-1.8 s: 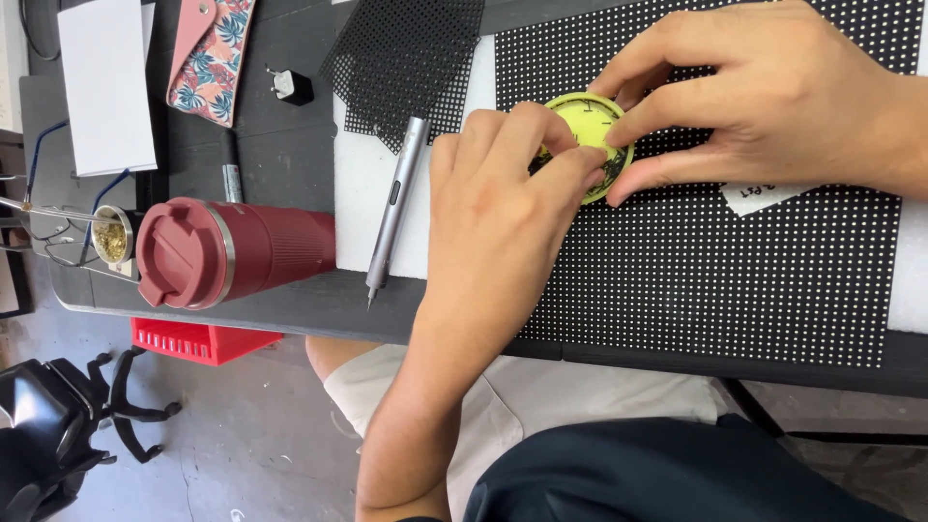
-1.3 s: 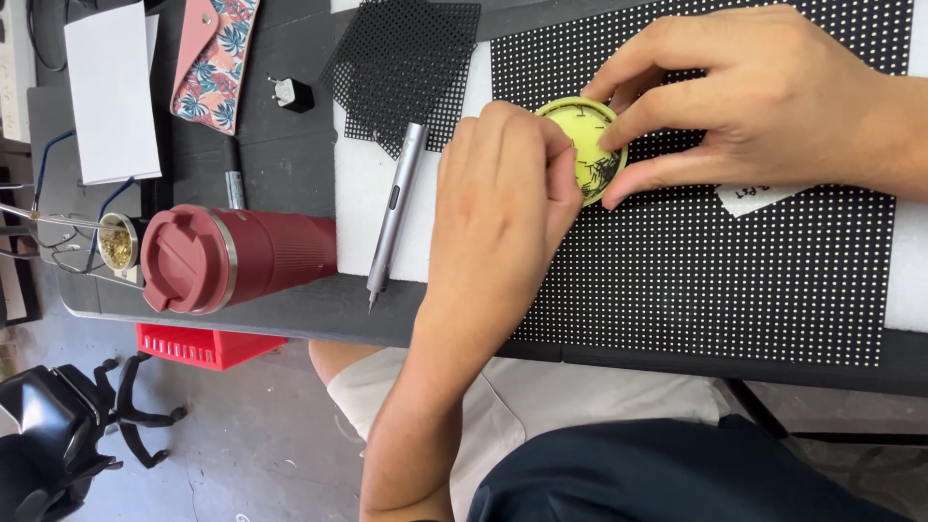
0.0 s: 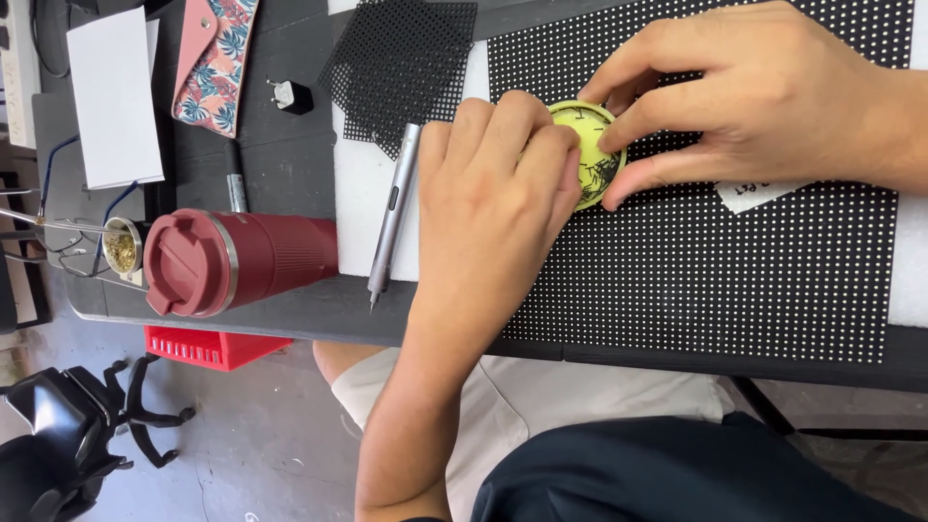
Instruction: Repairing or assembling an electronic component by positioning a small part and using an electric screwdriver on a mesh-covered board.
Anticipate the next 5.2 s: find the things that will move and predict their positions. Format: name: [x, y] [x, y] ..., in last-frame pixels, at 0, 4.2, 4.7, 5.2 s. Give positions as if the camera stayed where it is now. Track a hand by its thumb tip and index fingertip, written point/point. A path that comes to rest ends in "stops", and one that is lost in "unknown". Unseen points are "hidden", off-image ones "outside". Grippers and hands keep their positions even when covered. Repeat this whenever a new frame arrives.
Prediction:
left hand: [568, 135]/[547, 160] [517, 328]/[483, 293] [495, 336]/[457, 308] [420, 297]/[426, 278]

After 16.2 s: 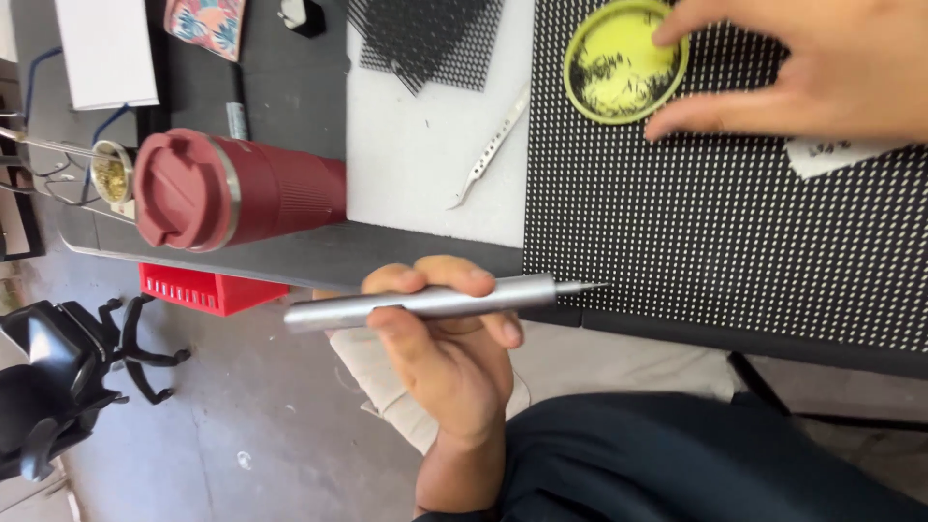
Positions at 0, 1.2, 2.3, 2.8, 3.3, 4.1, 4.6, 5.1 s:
silver electric screwdriver: [432, 303] [521, 358] [522, 363] [522, 379] [426, 431] [480, 378] [510, 391] [522, 384]
left hand: [378, 318]/[418, 285] [509, 384]/[513, 336] [536, 375]/[521, 347] [551, 399]/[524, 363] [451, 442]/[434, 388] [524, 366]/[501, 325] [555, 357]/[526, 349] [563, 354]/[532, 349]
right hand: [670, 140]/[666, 25] [628, 335]/[612, 267] [635, 338]/[640, 265] [644, 353]/[642, 298] [638, 356]/[610, 269] [643, 327]/[612, 240] [650, 321]/[621, 242] [654, 320]/[633, 244]

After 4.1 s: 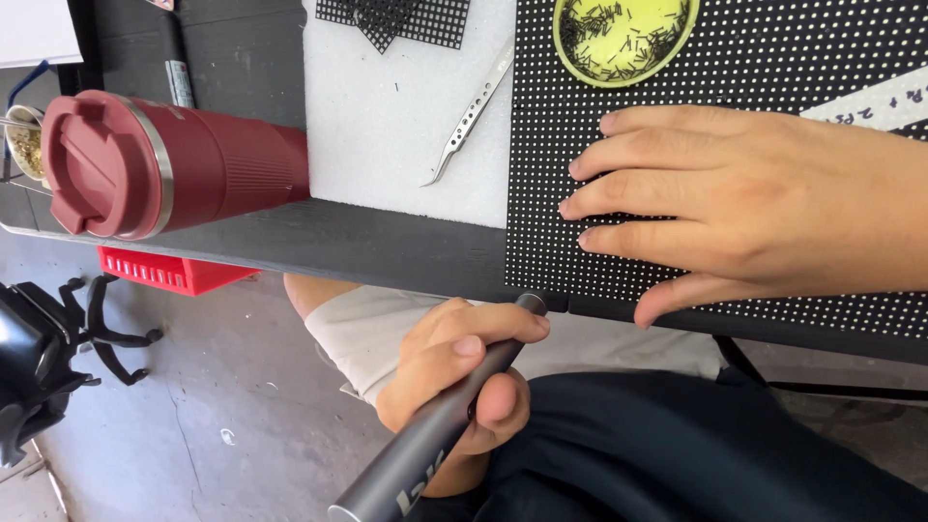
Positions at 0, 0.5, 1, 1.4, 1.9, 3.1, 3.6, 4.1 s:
silver electric screwdriver: [447, 413] [484, 422] [497, 414] [498, 411] [506, 381] [560, 346] [543, 355] [533, 359]
left hand: [499, 396]/[473, 346] [536, 384]/[502, 367] [545, 379]/[509, 368] [545, 387]/[507, 365] [548, 399]/[505, 346] [580, 366]/[547, 345] [568, 380]/[533, 332] [549, 384]/[531, 338]
right hand: [633, 330]/[601, 233] [640, 324]/[611, 236] [645, 322]/[624, 237] [648, 331]/[627, 234] [645, 266]/[582, 229] [635, 245]/[600, 220] [642, 250]/[602, 219] [637, 252]/[594, 219]

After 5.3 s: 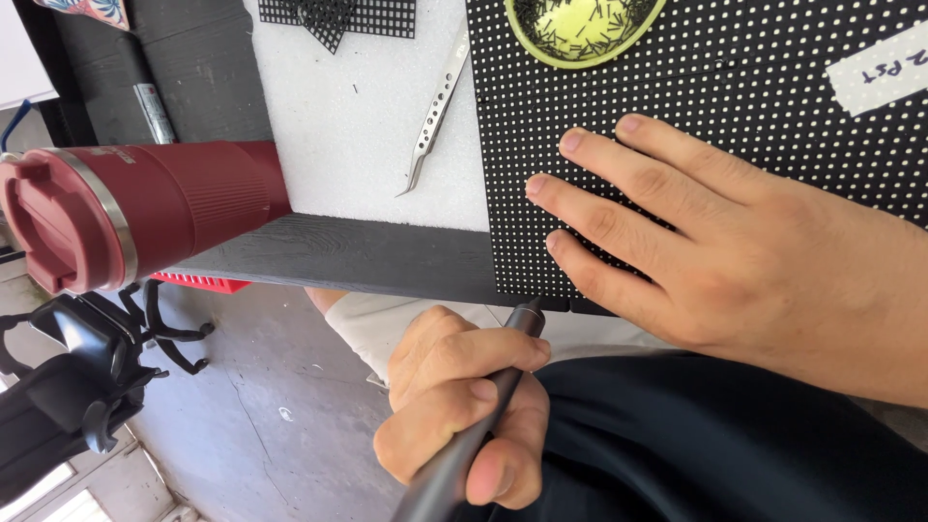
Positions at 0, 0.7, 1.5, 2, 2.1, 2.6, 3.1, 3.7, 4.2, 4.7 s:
silver electric screwdriver: [465, 438] [467, 444] [453, 447] [449, 452] [449, 454] [449, 454] [484, 444] [483, 455] [352, 393] [366, 361]
left hand: [469, 483]/[471, 402] [476, 491]/[469, 405] [458, 465]/[448, 415] [450, 472]/[441, 420] [452, 468]/[440, 423] [480, 438]/[444, 421] [511, 429]/[471, 415] [521, 439]/[482, 419] [307, 429]/[341, 371] [334, 378]/[359, 339]
right hand: [611, 258]/[564, 227] [612, 257]/[564, 226] [607, 254]/[560, 224] [605, 252]/[558, 222] [606, 257]/[559, 226] [621, 262]/[553, 232] [601, 265]/[570, 220] [613, 261]/[570, 219] [593, 342]/[563, 249] [536, 379]/[504, 291]

